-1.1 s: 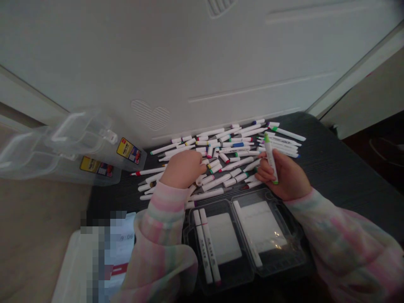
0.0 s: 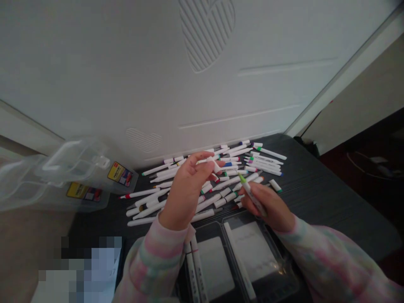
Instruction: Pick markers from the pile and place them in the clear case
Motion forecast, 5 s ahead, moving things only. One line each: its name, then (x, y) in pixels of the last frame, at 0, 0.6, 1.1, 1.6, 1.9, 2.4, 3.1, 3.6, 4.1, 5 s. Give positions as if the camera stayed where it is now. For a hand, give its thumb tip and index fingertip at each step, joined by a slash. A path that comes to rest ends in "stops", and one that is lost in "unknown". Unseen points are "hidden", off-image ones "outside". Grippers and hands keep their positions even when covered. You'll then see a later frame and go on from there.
white marker with lime-green tip: (252, 196) (250, 200) (248, 200) (244, 199) (249, 200) (264, 202) (266, 208) (267, 184) (257, 188) (248, 227)
white cap for lime-green marker: (216, 167) (222, 171) (228, 175) (238, 182) (244, 185) (264, 200) (273, 203) (273, 172) (263, 168) (246, 196)
left hand: (215, 163)/(214, 157) (221, 166)/(220, 164) (227, 169)/(225, 167) (241, 184)/(244, 177) (247, 189)/(251, 183) (267, 209)/(271, 199) (253, 182)/(257, 182) (263, 202)/(257, 192) (259, 214)/(245, 220) (187, 282)/(189, 259)
right hand: (251, 187)/(240, 195) (246, 193)/(239, 200) (246, 194)/(239, 201) (244, 196)/(238, 203) (248, 194)/(238, 196) (266, 192)/(256, 213) (275, 195)/(263, 211) (278, 168)/(265, 183) (265, 170)/(260, 166) (247, 201)/(243, 189)

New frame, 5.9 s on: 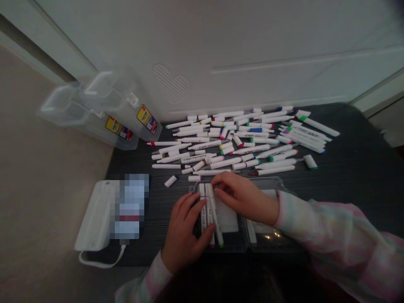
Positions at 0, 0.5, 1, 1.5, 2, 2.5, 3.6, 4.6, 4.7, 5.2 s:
left hand: (208, 224)/(206, 203) (209, 223)/(210, 203) (203, 218)/(208, 201) (218, 239)/(215, 209) (217, 232)/(221, 213) (211, 227)/(218, 210) (205, 190)/(208, 184) (206, 190)/(209, 185) (205, 190)/(209, 185) (202, 189)/(207, 184)

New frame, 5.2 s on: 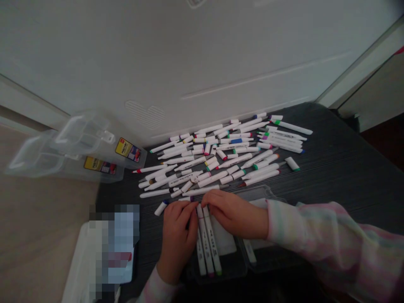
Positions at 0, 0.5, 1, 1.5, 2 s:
left hand: (193, 213)/(198, 205) (195, 212)/(200, 205) (201, 215)/(201, 205) (206, 221)/(201, 203) (206, 222)/(201, 205)

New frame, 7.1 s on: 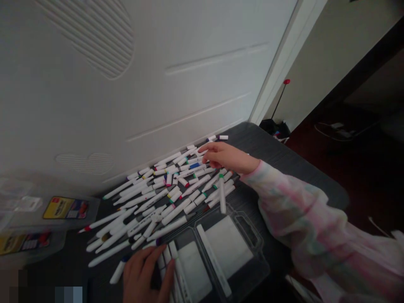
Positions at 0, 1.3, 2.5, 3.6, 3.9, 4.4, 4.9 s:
white marker with green collar: (222, 194) (234, 226) (224, 149) (223, 145) (222, 143) (221, 145) (220, 146)
left hand: (169, 267)/(162, 251) (169, 264)/(165, 250) (168, 265)/(166, 251) (169, 264)/(166, 252) (160, 266)/(160, 253) (164, 265)/(165, 251) (165, 266)/(166, 251)
right hand: (205, 157)/(198, 153) (205, 210)/(201, 204) (219, 138)/(220, 131) (214, 148)/(216, 151) (215, 147)/(216, 149) (215, 148)/(217, 152) (214, 150)/(216, 153)

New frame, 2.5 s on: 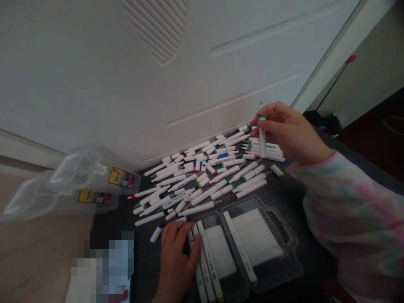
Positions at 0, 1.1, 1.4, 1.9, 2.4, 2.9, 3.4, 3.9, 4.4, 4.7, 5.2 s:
white marker with green collar: (263, 136) (259, 133) (259, 131) (257, 133) (255, 134) (255, 133) (254, 136) (231, 170) stops
left hand: (196, 237)/(194, 225) (197, 236)/(194, 226) (190, 235)/(190, 225) (193, 236)/(193, 225) (194, 237)/(194, 225) (198, 237)/(194, 224) (201, 238)/(193, 224) (191, 235)/(190, 225) (242, 251)/(244, 244) (234, 239)/(236, 235) (232, 239)/(233, 235)
right hand: (259, 123)/(260, 116) (249, 135)/(249, 139) (250, 134)/(250, 137) (250, 136)/(251, 141) (248, 138)/(249, 141) (248, 138)/(247, 140) (247, 137)/(245, 140) (225, 171)/(224, 169) (222, 174)/(220, 170) (222, 175)/(222, 170) (223, 177)/(224, 170)

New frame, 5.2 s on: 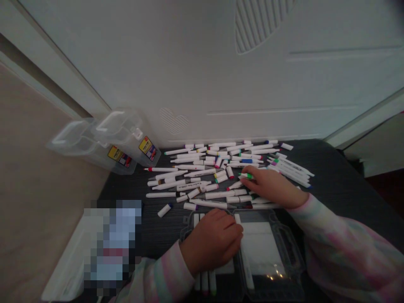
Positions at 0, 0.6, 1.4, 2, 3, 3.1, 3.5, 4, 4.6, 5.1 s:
white marker with green collar: (253, 178) (258, 175) (263, 170) (277, 174) (264, 181) (264, 179) (264, 174) (263, 172) (260, 165) (245, 162)
white cap with dark green end: hidden (248, 176) (251, 169) (265, 172) hidden hidden hidden hidden hidden hidden
right hand: (242, 179)/(243, 174) (250, 177)/(245, 178) (253, 174)/(253, 177) (259, 180)/(254, 182) (251, 186)/(256, 192) (250, 184)/(256, 191) (252, 176)/(257, 183) (252, 173)/(250, 172) (250, 165)/(245, 164) (237, 162)/(238, 163)

